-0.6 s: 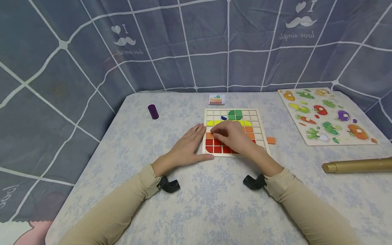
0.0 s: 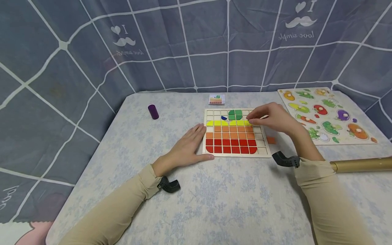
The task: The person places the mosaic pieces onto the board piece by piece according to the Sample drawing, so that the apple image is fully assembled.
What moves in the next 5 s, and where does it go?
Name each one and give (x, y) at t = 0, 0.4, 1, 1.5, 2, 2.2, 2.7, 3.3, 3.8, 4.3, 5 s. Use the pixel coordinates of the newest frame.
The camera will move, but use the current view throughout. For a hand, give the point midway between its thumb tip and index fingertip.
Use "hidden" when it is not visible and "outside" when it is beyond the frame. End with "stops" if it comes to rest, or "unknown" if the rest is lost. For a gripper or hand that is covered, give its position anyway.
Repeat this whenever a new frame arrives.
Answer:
orange square mosaic tile: (271, 141) (271, 141) (270, 140) (271, 138) (249, 132) (240, 131) (229, 132) (217, 130) (211, 129) stops
right hand: (246, 121) (266, 131) (270, 141) (270, 137) (248, 128) (238, 128) (227, 132) (217, 132) (210, 131) (209, 134) unknown

